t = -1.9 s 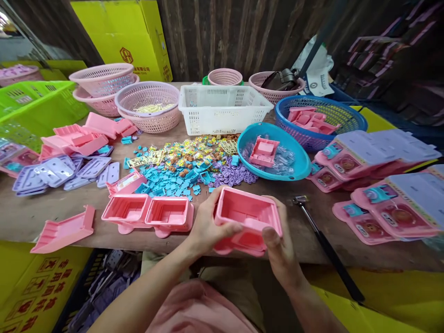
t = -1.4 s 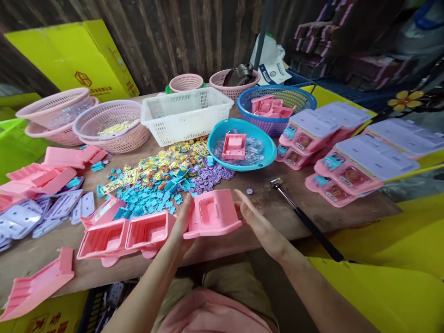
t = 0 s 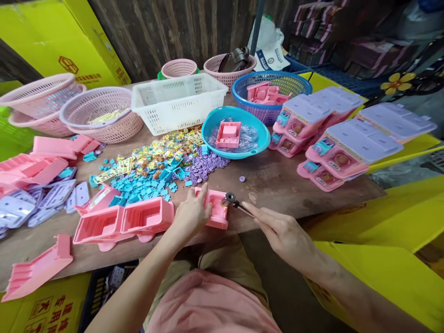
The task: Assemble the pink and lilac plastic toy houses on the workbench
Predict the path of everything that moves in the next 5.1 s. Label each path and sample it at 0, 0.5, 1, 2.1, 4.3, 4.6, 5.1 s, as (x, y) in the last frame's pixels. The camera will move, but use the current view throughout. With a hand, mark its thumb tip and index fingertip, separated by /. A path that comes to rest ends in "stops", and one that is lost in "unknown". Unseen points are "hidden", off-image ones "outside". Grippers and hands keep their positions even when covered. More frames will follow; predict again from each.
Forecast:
pink toy house body: (214, 208) (213, 222) (207, 203) (207, 193) hidden (171, 212) (171, 212)
small black-handled hammer: (248, 212) (263, 198) (238, 190) (275, 206) stops
pink house back wall half: (39, 269) (39, 269) (39, 269) (39, 269) (176, 224) (234, 200) (248, 210)
pink house front wall half: (228, 134) (228, 134) (228, 134) (228, 134) (242, 147) (272, 188) (273, 188)
left hand: (208, 201)/(204, 183) (213, 217)/(231, 187) (213, 215)/(196, 180) (193, 195)/(201, 191) (121, 233)/(114, 203) (214, 211)/(227, 196) (236, 223)/(232, 204)
right hand: (260, 220)/(242, 201) (269, 207)/(256, 186) (248, 201)/(232, 183) (244, 200)/(250, 174) (256, 128)/(252, 135) (266, 195)/(257, 201) (258, 200)/(263, 190)

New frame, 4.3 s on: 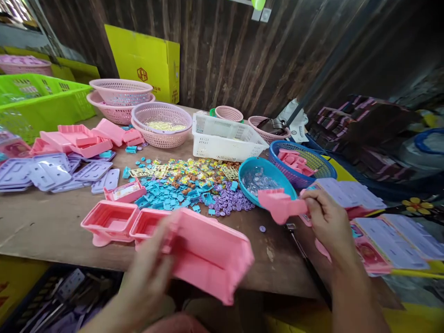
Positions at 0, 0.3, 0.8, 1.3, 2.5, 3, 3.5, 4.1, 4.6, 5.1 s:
pink house back wall half: (208, 254) (254, 249) (264, 266) (253, 249) hidden (248, 254) (246, 253) stops
pink house front wall half: (281, 204) (295, 253) (299, 254) (287, 252) (271, 249) hidden hidden (277, 263) (276, 264) (270, 258)
left hand: (169, 243)/(175, 211) (235, 254)/(258, 244) (250, 276)/(256, 254) (260, 291)/(258, 244) unknown
right hand: (305, 197)/(297, 200) (289, 258)/(278, 261) (282, 261)/(288, 252) (279, 259)/(306, 235) (260, 261)/(280, 225) unknown

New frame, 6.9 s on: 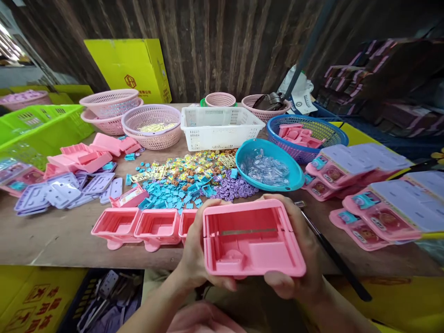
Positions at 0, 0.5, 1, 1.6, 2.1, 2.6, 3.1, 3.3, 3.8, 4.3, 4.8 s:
small black-handled hammer: (332, 250) (332, 250) (332, 250) (316, 227) (321, 238) (308, 247) (333, 248) (327, 247) (308, 240) (333, 224) (343, 251)
pink house back wall half: (248, 219) (249, 224) (273, 236) (261, 220) (262, 217) (261, 217) (259, 245) (269, 223) (265, 221) (281, 223) (268, 220)
pink house front wall half: (254, 257) (253, 261) (274, 263) (262, 238) (260, 235) (259, 235) (265, 240) (272, 230) (268, 229) (275, 241) (259, 227)
right hand: (271, 275)/(267, 196) (265, 278)/(271, 208) (292, 277)/(287, 227) (317, 231)/(309, 233) (317, 249)/(304, 222) (316, 263)/(297, 235) (333, 257)/(320, 228) (325, 254)/(312, 228) (309, 249)/(295, 224) (332, 231)/(325, 214) (307, 232)/(317, 206)

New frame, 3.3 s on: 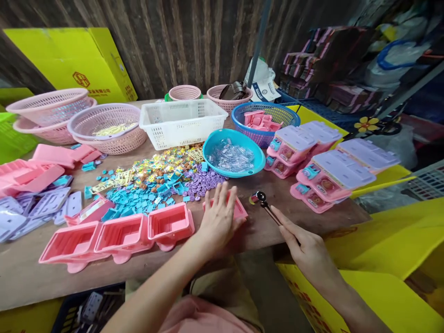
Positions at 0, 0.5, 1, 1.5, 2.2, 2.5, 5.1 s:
small black-handled hammer: (276, 218) (263, 216) (286, 197) (284, 219) (284, 219) (284, 219) hidden
pink house back wall half: (236, 208) (234, 206) (242, 205) (233, 205) (210, 208) (212, 204) hidden
pink house front wall half: (239, 214) (237, 214) (238, 224) (226, 213) (212, 223) (213, 218) hidden
left hand: (238, 215)/(235, 188) (237, 219)/(223, 191) (241, 225)/(212, 186) (210, 196)/(227, 200) (109, 232)/(105, 216) (102, 238)/(100, 223) (162, 136)/(169, 136)
right hand: (279, 225)/(268, 204) (268, 224)/(255, 204) (288, 204)/(282, 190) (263, 209)/(269, 184) (219, 223)/(217, 191) (217, 220)/(215, 191) (200, 84)/(201, 88)

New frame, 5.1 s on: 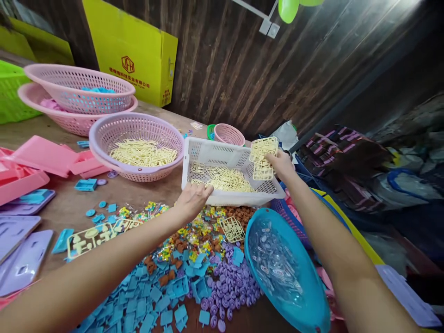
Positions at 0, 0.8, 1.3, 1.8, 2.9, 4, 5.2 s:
white rectangular basket: (229, 174) (237, 180) stops
lilac round basket: (137, 143) (137, 143) (137, 143) (137, 143) (137, 143) (137, 143) (150, 134)
bunch of cream plastic sprues: (263, 157) (215, 234) (216, 231) stops
bunch of cream plastic sprues: (142, 153) (142, 153) (153, 152) (150, 153) (153, 121) (164, 256) (150, 277)
left hand: (200, 193)/(206, 193) (132, 152)/(131, 133) (153, 154)/(151, 152) (146, 168)/(151, 158) (130, 117)/(131, 124) (147, 254)/(160, 224) unknown
right hand: (266, 154)/(261, 154) (222, 223)/(217, 209) (168, 155)/(165, 147) (159, 156)/(162, 152) (176, 126)/(183, 121) (176, 251)/(179, 242) (166, 146)/(163, 153)

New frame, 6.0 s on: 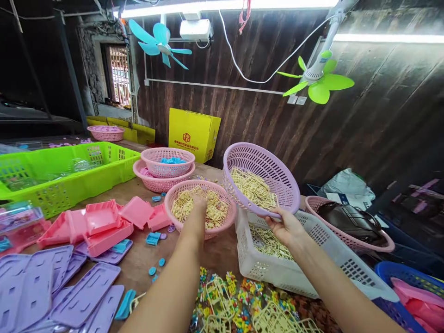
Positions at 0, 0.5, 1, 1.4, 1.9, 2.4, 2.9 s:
lilac round basket: (261, 180) (264, 185) (218, 183) (200, 210) (202, 215) stops
bunch of cream plastic sprues: (216, 305) (216, 305) (216, 305) (216, 305) (216, 305) outside outside
bunch of cream plastic sprues: (200, 206) (182, 211) (150, 220) (167, 294) (164, 317) stops
right hand: (268, 208)/(274, 205) (268, 214)/(275, 210) (228, 196)/(225, 196) (226, 227)/(225, 222) outside outside outside

